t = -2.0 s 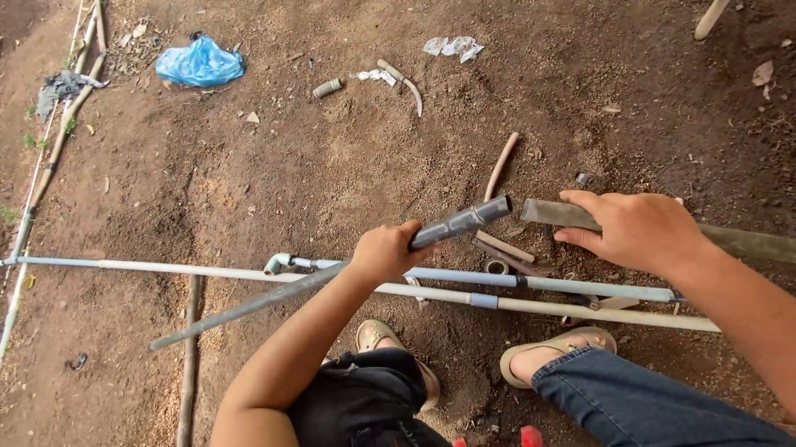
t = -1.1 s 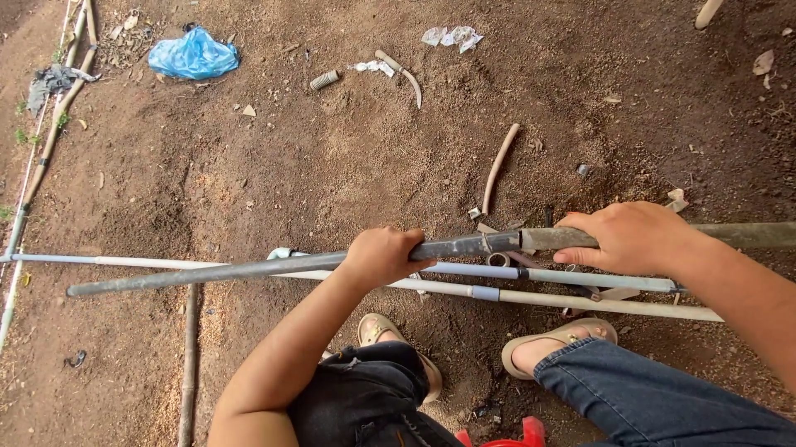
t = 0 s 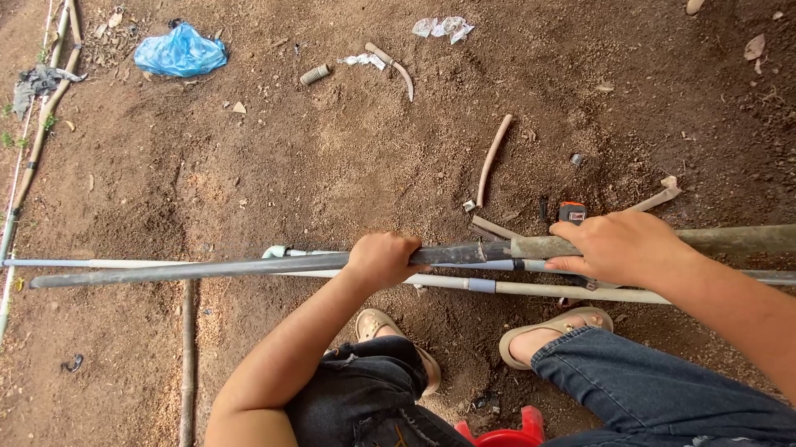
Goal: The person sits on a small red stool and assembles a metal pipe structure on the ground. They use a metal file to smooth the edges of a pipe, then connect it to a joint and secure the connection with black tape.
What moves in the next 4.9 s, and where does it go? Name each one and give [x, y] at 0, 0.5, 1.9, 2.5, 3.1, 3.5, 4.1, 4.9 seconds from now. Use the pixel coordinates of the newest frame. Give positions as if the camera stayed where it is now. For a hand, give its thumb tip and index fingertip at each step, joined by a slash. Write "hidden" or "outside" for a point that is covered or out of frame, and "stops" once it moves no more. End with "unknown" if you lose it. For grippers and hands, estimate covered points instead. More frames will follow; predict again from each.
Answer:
dark gray pipe: [292, 263] [254, 299] [228, 300] [237, 300] [274, 267] [271, 259] [270, 259] [460, 233]
dirty greenish-gray pipe: [703, 241] [698, 297] [681, 264] [681, 245] [695, 270] stops
left hand: [430, 266]/[407, 263] [403, 266]/[388, 260] [402, 283]/[391, 273] [414, 285]/[402, 275] [448, 304]/[434, 288] [446, 307]/[437, 289] [447, 298]/[437, 288] [408, 234]/[395, 238]
right hand: [547, 267]/[556, 226] [535, 345]/[541, 322] [545, 300]/[547, 285] [499, 260]/[503, 247] [479, 310]/[488, 296] [494, 307]/[486, 294] [472, 312]/[486, 286] [682, 240]/[693, 216]

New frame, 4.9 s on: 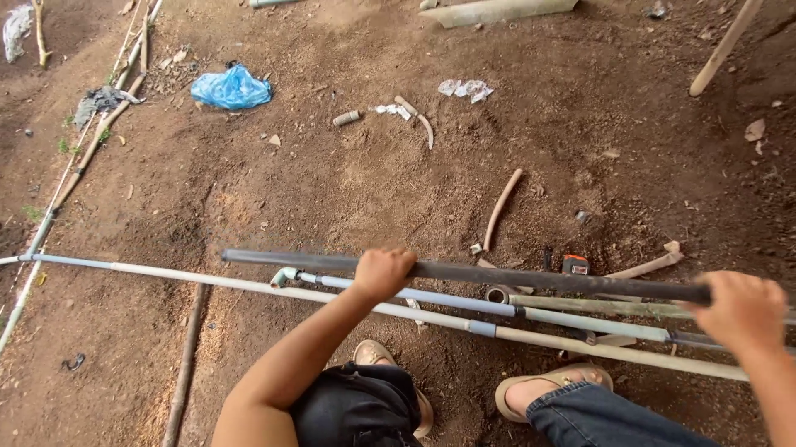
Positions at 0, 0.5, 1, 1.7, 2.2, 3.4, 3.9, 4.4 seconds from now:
dark gray pipe: [466, 273] [567, 283] [646, 268] [775, 299] [746, 293] [567, 231] [383, 249] [379, 271]
black rubber tape strip: hidden hidden hidden [459, 306] [455, 306] hidden hidden [490, 322]
left hand: [417, 268]/[405, 270] [429, 273]/[428, 245] [433, 280]/[417, 277] [443, 323]/[465, 304] [449, 305]/[466, 296] [351, 339]/[363, 322] [527, 343]/[502, 344] [489, 341]/[491, 312]
right hand: [683, 305]/[694, 283] [622, 290]/[618, 278] [779, 261]/outside outside outside/[791, 270] [647, 168]/[616, 177] [404, 271]/[385, 278] [436, 282]/[427, 283]

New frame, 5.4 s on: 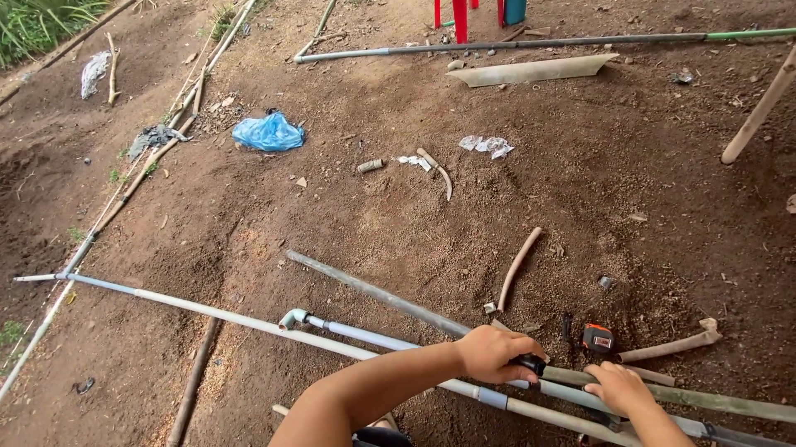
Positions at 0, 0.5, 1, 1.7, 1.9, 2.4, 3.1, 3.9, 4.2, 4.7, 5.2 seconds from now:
dark gray pipe: [417, 310] [416, 302] [400, 294] [393, 301] [391, 302] [392, 307] [388, 309] [391, 315] [389, 317] [386, 317] [392, 317]
dirty greenish-gray pipe: [696, 399] [764, 368] [767, 427] [727, 411] [724, 413] [704, 415] [701, 435] outside outside [692, 440] [661, 387]
black rubber tape strip: [535, 365] [534, 342] [510, 320] [512, 342] [512, 345] [509, 351] [511, 356] [513, 369] stops
left hand: [534, 380]/[544, 356] [534, 356]/[539, 334] [508, 343]/[518, 312] [506, 362]/[520, 331] [507, 365]/[520, 335] [507, 374]/[521, 344] [509, 379]/[518, 349] [512, 389]/[517, 360] [509, 383]/[512, 360] [509, 385]/[514, 365] [512, 392]/[512, 355]
right hand: [585, 387]/[584, 372] [672, 339]/[663, 309] [670, 402]/[662, 353] [624, 397]/[617, 347] [630, 409]/[621, 349] [623, 408]/[616, 351] [620, 412]/[615, 363] [617, 423]/[612, 378] [622, 422]/[620, 380] [599, 420]/[585, 383] [553, 398]/[547, 370]

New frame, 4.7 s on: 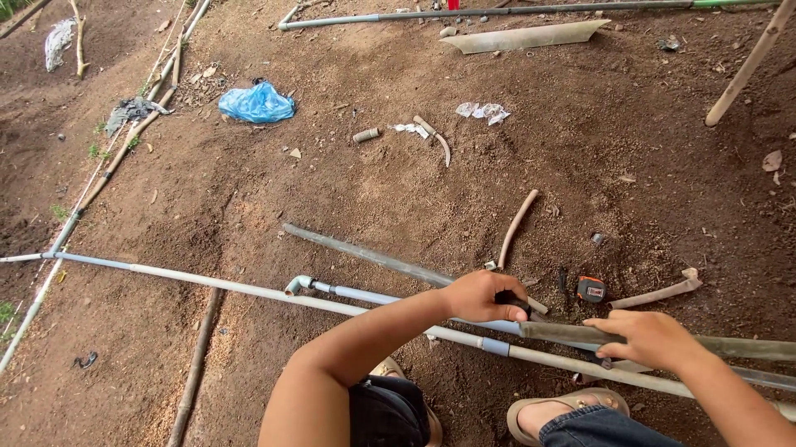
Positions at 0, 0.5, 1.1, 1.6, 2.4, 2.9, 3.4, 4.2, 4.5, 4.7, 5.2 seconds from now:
dark gray pipe: [404, 267] [408, 268] [419, 251] [421, 250] [424, 253] [422, 253] [439, 268] [422, 245] [419, 255] [392, 253] [393, 257]
dirty greenish-gray pipe: [690, 344] [661, 305] [673, 288] stops
black rubber tape strip: [522, 307] [525, 308] [529, 281] [534, 278] [536, 281] [534, 281] [579, 299] [620, 320] [622, 328] [616, 322] [612, 327]
left hand: [522, 319]/[525, 304] [524, 328]/[521, 297] [529, 303]/[515, 271] [527, 288]/[523, 271] [522, 273]/[519, 269] [522, 297]/[519, 270] [528, 305]/[525, 278] [563, 288]/[544, 265] [539, 281]/[537, 281] [520, 282]/[532, 281] [522, 291]/[533, 282]
right hand: [597, 353]/[583, 323] [553, 341]/[547, 317] [538, 292]/[530, 283] [524, 286]/[530, 264] [530, 292]/[538, 267] [524, 299]/[537, 272] [562, 311]/[568, 280] [602, 340]/[617, 307] [634, 339]/[630, 323] [627, 341]/[621, 328] [629, 343]/[625, 330]

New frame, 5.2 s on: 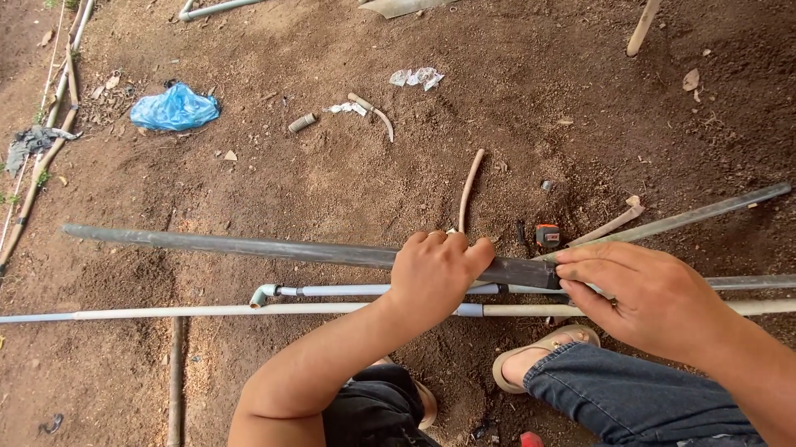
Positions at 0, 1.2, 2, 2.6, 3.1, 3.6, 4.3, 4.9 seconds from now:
dark gray pipe: [330, 253] [293, 236] [321, 243] [317, 241] [333, 217] [363, 234] [305, 214] [359, 237]
black rubber tape strip: [552, 276] [549, 285] [543, 297] [544, 313] [538, 294] [535, 274] [525, 265] [517, 237]
left hand: [468, 258]/[476, 246] [479, 272]/[472, 265] [465, 282]/[474, 272] [466, 292]/[483, 279] [460, 274]/[474, 272] [468, 255]/[475, 249] [460, 232]/[462, 240] [446, 218]/[455, 216]
right hand: [567, 289]/[563, 277] [561, 284]/[582, 302] [558, 288]/[553, 281] [557, 308]/[561, 313] [558, 273]/[554, 288] [533, 256]/[518, 265] [533, 249]/[531, 259] [565, 285]/[548, 224]

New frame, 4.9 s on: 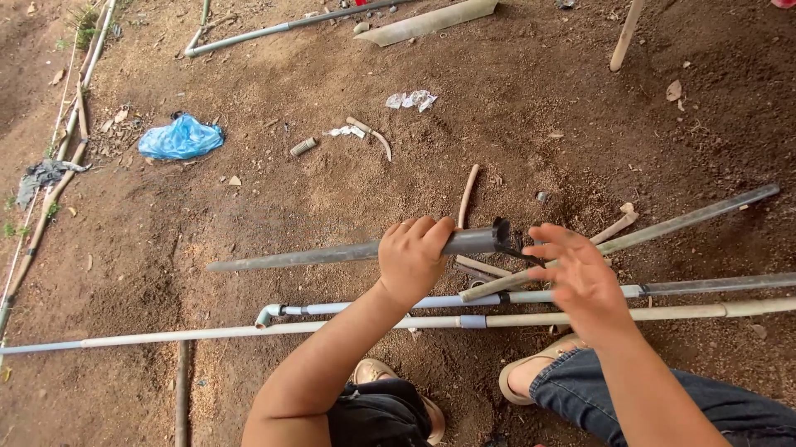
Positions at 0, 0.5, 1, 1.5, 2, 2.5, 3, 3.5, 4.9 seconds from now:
dark gray pipe: [361, 251] [326, 256] [367, 266] [361, 284] [368, 332] [377, 338] [379, 334] [360, 309] [363, 341]
dirty greenish-gray pipe: [624, 241] [624, 241] [624, 241] [624, 241] [624, 241] [624, 241] [624, 241] [621, 229] [620, 167]
black rubber tape strip: [510, 243] [627, 227] [556, 228] [600, 276] [597, 280] [582, 292] [584, 291] hidden [569, 288]
left hand: [443, 229]/[451, 227] [450, 236]/[446, 233] [460, 262]/[459, 248] [461, 258]/[436, 242] [474, 283]/[459, 278] [492, 302]/[483, 287] [501, 284]/[498, 276] [470, 246]/[464, 237] [504, 292]/[489, 268]
right hand: [557, 287]/[539, 230] [620, 253]/[605, 232] [562, 252]/[559, 249] [592, 283]/[602, 284] [594, 288]/[600, 288] [579, 286]/[589, 285] [580, 293]/[589, 290] [539, 261]/[546, 277] [596, 190]/[608, 176]

